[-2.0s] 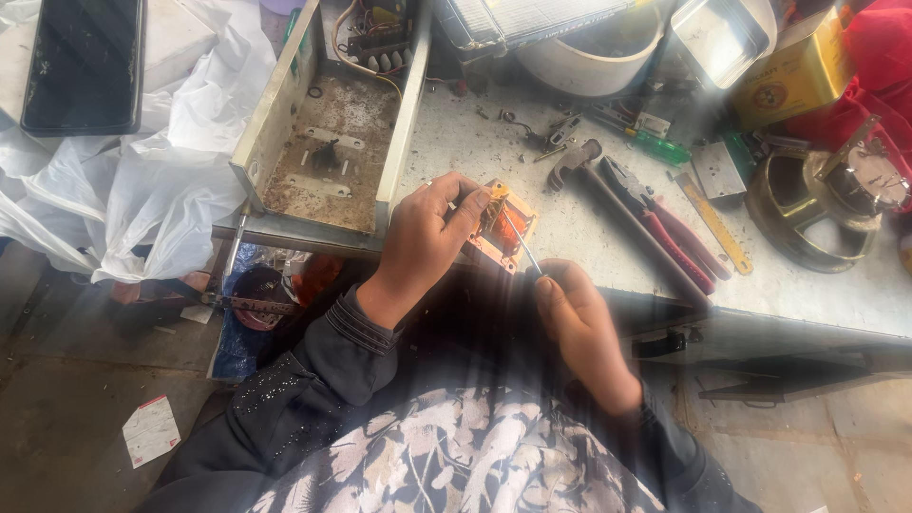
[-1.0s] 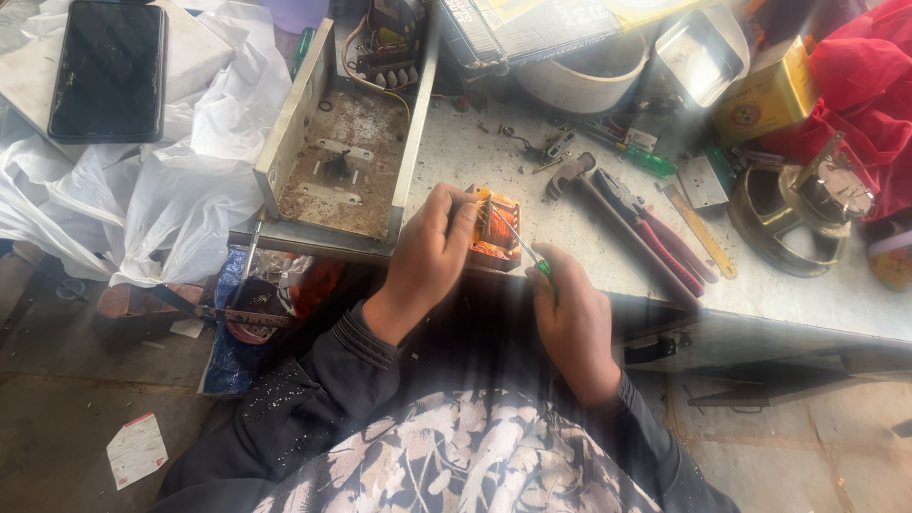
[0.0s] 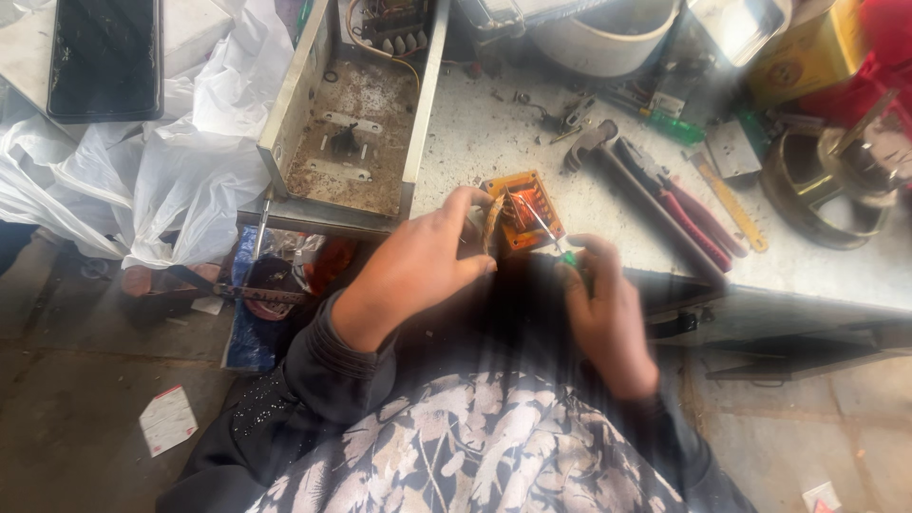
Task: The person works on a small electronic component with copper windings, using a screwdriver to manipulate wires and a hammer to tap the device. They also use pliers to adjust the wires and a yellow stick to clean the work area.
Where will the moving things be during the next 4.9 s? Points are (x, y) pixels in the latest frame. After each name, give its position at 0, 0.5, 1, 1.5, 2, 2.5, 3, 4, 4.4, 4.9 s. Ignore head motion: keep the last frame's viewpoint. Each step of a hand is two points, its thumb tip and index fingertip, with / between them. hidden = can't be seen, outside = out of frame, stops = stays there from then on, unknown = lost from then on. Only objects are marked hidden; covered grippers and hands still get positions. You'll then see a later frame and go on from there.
small orange transformer with copper windings: (522, 212) (515, 215) (509, 213) (525, 216) (512, 215) (514, 211) (514, 207) (531, 212) (545, 216) (534, 211)
green-handled screwdriver: (561, 249) (632, 229) (625, 215) stops
left hand: (489, 261)/(477, 201) (485, 245)/(486, 250) (485, 281)/(488, 266) (488, 269)/(481, 262) (507, 261)/(498, 255) (513, 257)/(505, 252) (510, 259)/(511, 261) (491, 271)/(503, 232) (499, 269)/(513, 245) (495, 279)/(488, 268)
right hand: (564, 266)/(576, 239) (633, 238)/(634, 213) (511, 281)/(532, 222) (543, 265)/(544, 233) (543, 279)/(549, 261) (552, 270)/(559, 256) (551, 265)/(564, 246) (515, 289)/(517, 256) (510, 291)/(521, 273) (530, 273)/(542, 267)

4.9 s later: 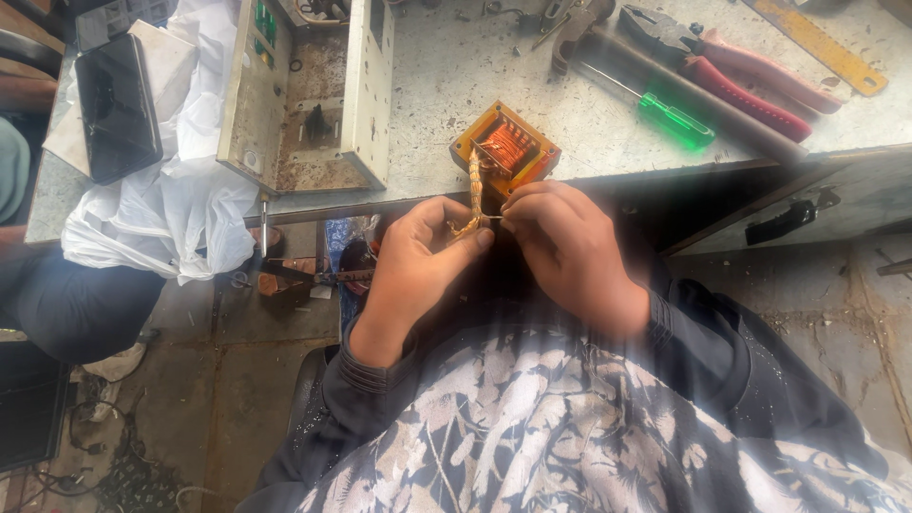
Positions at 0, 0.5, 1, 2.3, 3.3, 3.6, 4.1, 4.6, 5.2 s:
small orange transformer with copper windings: (504, 150) (509, 154) (493, 159) (488, 160) (506, 160) (502, 163) (507, 156) (505, 151) (514, 148)
green-handled screwdriver: (656, 108) (656, 108) (656, 108) (656, 108) (656, 108) (648, 106) (706, 95) (633, 157) (613, 144)
left hand: (486, 234)/(479, 225) (467, 246)/(479, 226) (480, 237)/(490, 234) (496, 185)/(501, 169) (510, 199)/(516, 183) (516, 199)/(517, 181) (510, 147)/(508, 129) (505, 132)/(510, 114) (509, 132)/(514, 108)
right hand: (512, 222)/(514, 213) (521, 234)/(510, 225) (477, 277)/(490, 217) (559, 186)/(552, 170) (562, 205)/(550, 208) (628, 144)/(614, 130) (684, 108)/(674, 87) (641, 185)/(606, 147) (647, 168)/(607, 133)

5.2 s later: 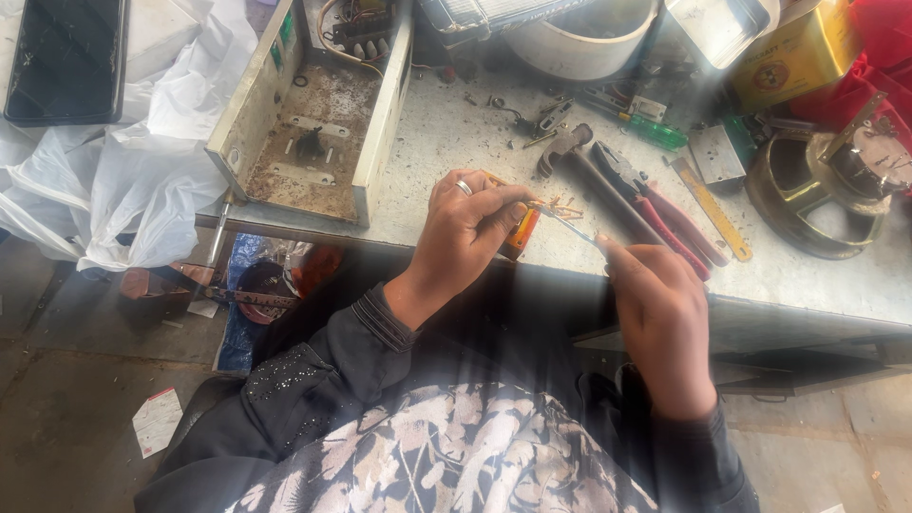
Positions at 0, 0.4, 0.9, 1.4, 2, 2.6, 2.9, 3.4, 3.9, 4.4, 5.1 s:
small orange transformer with copper windings: (520, 225) (519, 224) (524, 226) (518, 223) (510, 225) (504, 196) (490, 185) (502, 197) stops
green-handled screwdriver: (596, 244) (576, 259) (566, 240) (581, 264) (581, 247) (609, 248) stops
left hand: (520, 211)/(528, 194) (521, 211)/(529, 196) (522, 209)/(527, 192) (516, 199)/(517, 190) (518, 215)/(527, 200) (519, 233)/(525, 217) (526, 237)/(529, 214) (505, 237)/(500, 226) (498, 233)/(492, 224) (498, 232)/(496, 223) (499, 239)/(496, 232)
right hand: (624, 270)/(605, 236) (596, 266)/(573, 250) (560, 243)/(565, 230) (583, 260)/(564, 257) (562, 242)/(565, 216) (543, 235)/(560, 234) (540, 237)/(550, 233) (521, 243)/(538, 236) (517, 246)/(525, 240) stops

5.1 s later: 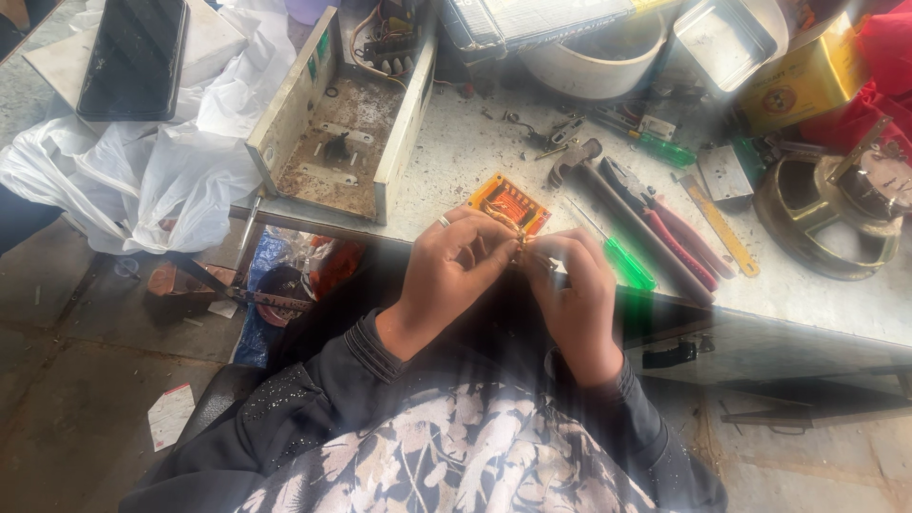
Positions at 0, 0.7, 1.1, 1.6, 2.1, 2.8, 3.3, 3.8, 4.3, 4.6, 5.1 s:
small orange transformer with copper windings: (509, 208) (510, 206) (506, 211) (511, 210) (530, 232) (519, 214) (513, 223) (517, 222) (516, 228) (521, 215) (518, 224)
left hand: (510, 246)/(508, 239) (513, 253)/(526, 231) (504, 260)/(505, 239) (509, 245)/(525, 235) (531, 241)/(528, 236) (543, 238)/(533, 233) (513, 192)/(522, 188) (502, 201)/(506, 188) (502, 200)/(511, 193) (519, 245)/(524, 233) (509, 211)/(505, 202)
right hand: (527, 255)/(536, 247) (526, 284)/(551, 237) (532, 266)/(522, 256) (527, 283)/(531, 273) (537, 282)/(533, 272) (544, 273)/(555, 263) (531, 261)/(531, 247) (528, 234)/(531, 224) (517, 230)/(526, 213) (511, 234)/(522, 219) (508, 228)/(519, 218)

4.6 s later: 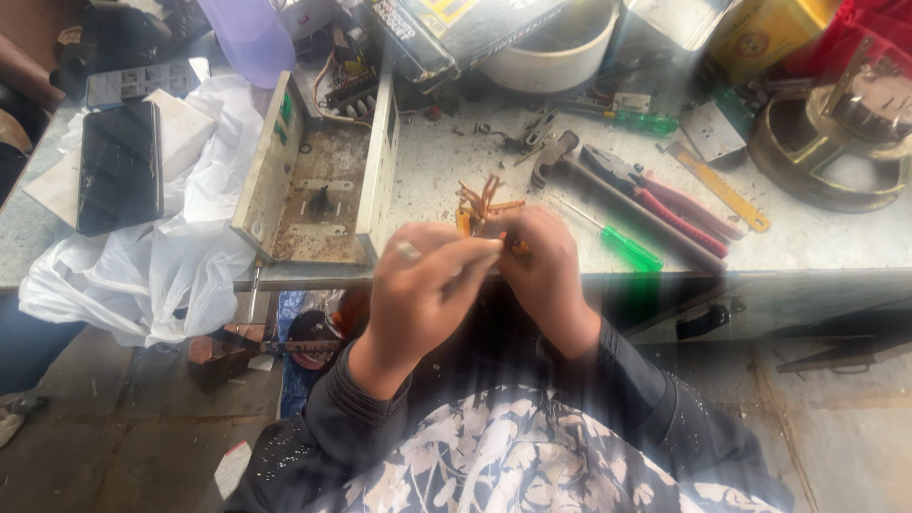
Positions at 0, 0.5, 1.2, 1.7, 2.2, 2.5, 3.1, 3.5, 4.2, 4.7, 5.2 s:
small orange transformer with copper windings: (487, 228) (488, 236) (488, 237) (491, 236) (498, 240) (495, 245) (508, 235) (492, 241) (496, 228) stops
green-handled screwdriver: (614, 239) (614, 239) (614, 239) (614, 239) (614, 239) (614, 239) (614, 239) (606, 238) (496, 241) stops
left hand: (485, 259)/(485, 247) (474, 226)/(467, 219) (478, 231)/(479, 218) (478, 224)/(466, 204) (491, 226)/(484, 216) (486, 217)/(480, 205) (491, 198)/(489, 195) (473, 196)/(474, 192) (459, 196)/(459, 194) stops
right hand: (488, 246)/(494, 229) (482, 241)/(490, 229) (491, 237)/(495, 232) (493, 235)/(498, 229) (498, 238)/(505, 232) (499, 238)/(502, 230) (546, 238)/(545, 211) (597, 241)/(599, 223) (519, 273)/(496, 232) (525, 270)/(498, 233) (510, 273)/(491, 233)

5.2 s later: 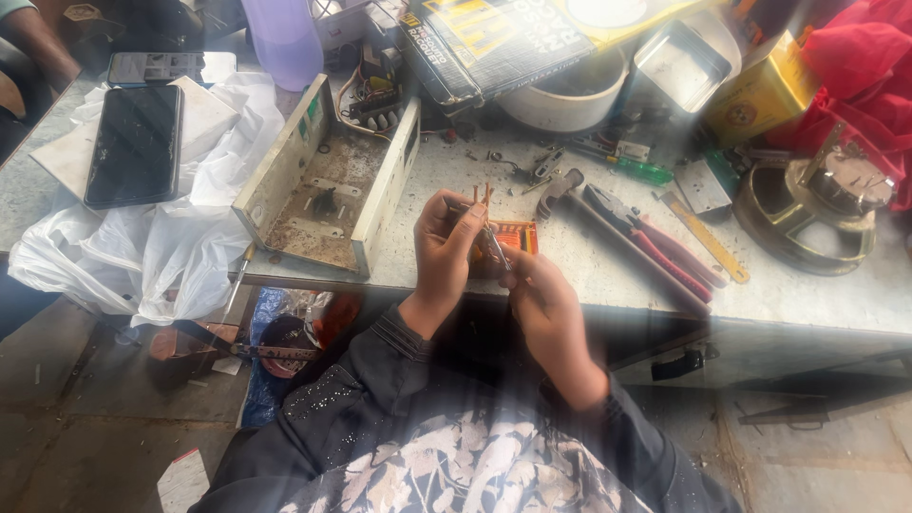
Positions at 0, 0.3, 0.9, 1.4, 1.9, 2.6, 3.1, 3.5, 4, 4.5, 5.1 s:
green-handled screwdriver: (504, 262) (494, 256) (504, 252) (498, 253) (504, 258) (507, 258) (507, 256) (510, 254) (512, 266) (518, 316) (482, 274)
right hand: (516, 288)/(502, 248) (516, 282)/(508, 253) (524, 276)/(513, 248) (517, 271)/(508, 244) (533, 285)/(516, 252) (520, 278)/(514, 249) (528, 281)/(517, 254) (531, 279)/(517, 251) (522, 287)/(514, 257) (529, 311)/(533, 304) (515, 298)/(495, 269)

